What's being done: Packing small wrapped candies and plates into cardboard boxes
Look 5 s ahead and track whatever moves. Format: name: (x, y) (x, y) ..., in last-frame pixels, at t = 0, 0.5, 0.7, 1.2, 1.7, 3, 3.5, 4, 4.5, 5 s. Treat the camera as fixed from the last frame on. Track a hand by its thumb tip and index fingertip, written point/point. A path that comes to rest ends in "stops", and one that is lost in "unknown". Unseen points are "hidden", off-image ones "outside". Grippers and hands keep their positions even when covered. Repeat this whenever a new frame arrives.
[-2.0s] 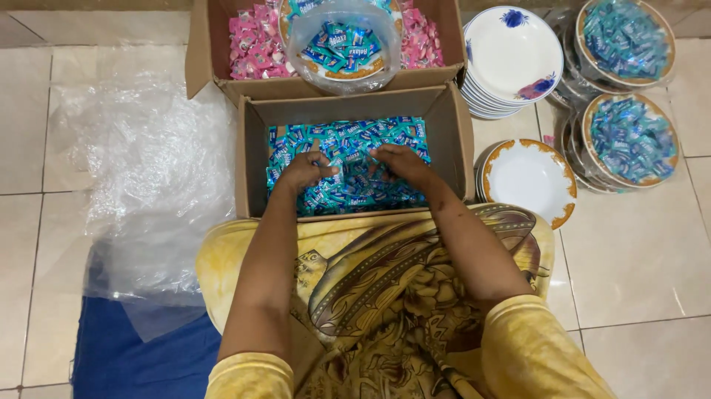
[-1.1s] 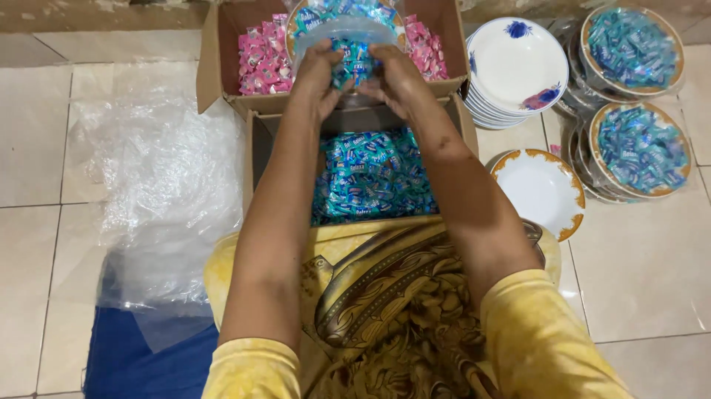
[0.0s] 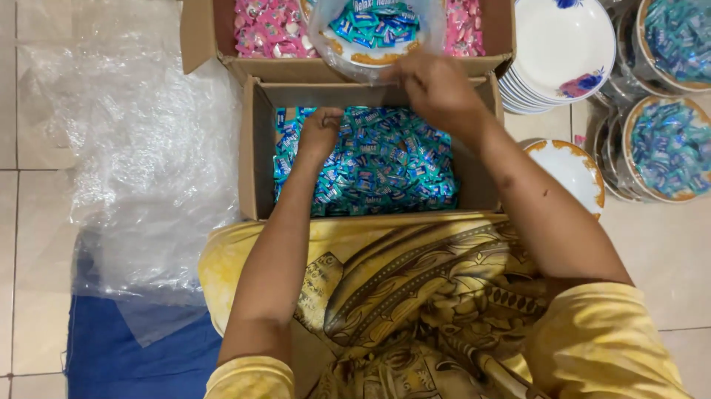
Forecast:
small bunch of blue wrapped candies: hidden hidden hidden (410, 142) (407, 136) (403, 135) (390, 150) (397, 145) (390, 29) hidden
small bunch of blue wrapped candies: hidden hidden hidden hidden hidden (334, 139) (355, 149) (339, 145) (359, 25) hidden
left hand: (330, 120)/(343, 113) (349, 178)/(343, 168) (358, 172)/(344, 167) (353, 134)/(357, 129) (350, 168)/(356, 159) (345, 114)/(356, 115) (360, 163)/(350, 157) (344, 137)/(352, 122) (347, 7)/outside (351, 172)/(358, 159)
right hand: (407, 73)/(382, 75) (393, 178)/(387, 162) (389, 169)/(390, 161) (424, 108)/(397, 123) (434, 97)/(399, 110) (418, 115)/(390, 119) (378, 154)/(396, 148) (397, 141)/(398, 147) outside (393, 166)/(389, 157)

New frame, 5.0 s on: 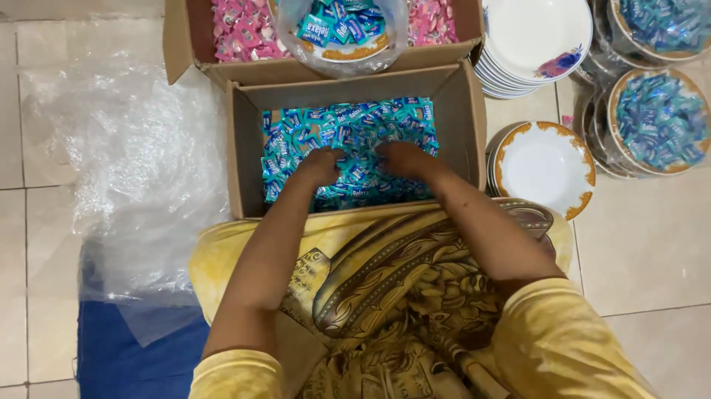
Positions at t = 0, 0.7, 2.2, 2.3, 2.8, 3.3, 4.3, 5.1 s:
small bunch of blue wrapped candies: hidden (395, 148) (385, 143) (387, 143) (385, 152) (383, 161) hidden hidden
left hand: (338, 170)/(345, 156) (333, 134)/(334, 135) (317, 118)/(319, 125) (317, 111)/(326, 119) (340, 178)/(328, 173) (326, 126)/(330, 125) (329, 182)/(334, 156) (337, 146)/(325, 144)
right hand: (379, 161)/(375, 152) (378, 131)/(381, 132) (379, 127)/(364, 126) (384, 117)/(364, 124) (362, 181)/(363, 169) (372, 159)/(368, 151) (382, 188)/(369, 174) (371, 143)/(363, 149)

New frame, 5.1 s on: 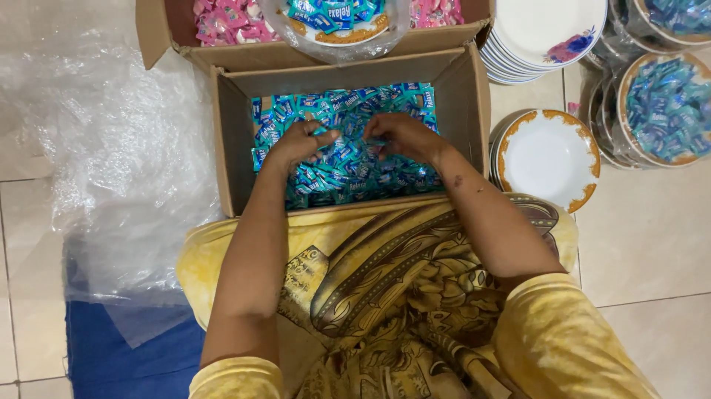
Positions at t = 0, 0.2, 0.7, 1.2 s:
left hand: (335, 132)/(321, 128) (319, 105)/(321, 117) (319, 135)/(334, 124) (321, 139)/(325, 131)
right hand: (371, 128)/(363, 135) (372, 109)/(366, 130) (372, 101)/(363, 115) (360, 121)/(361, 118)

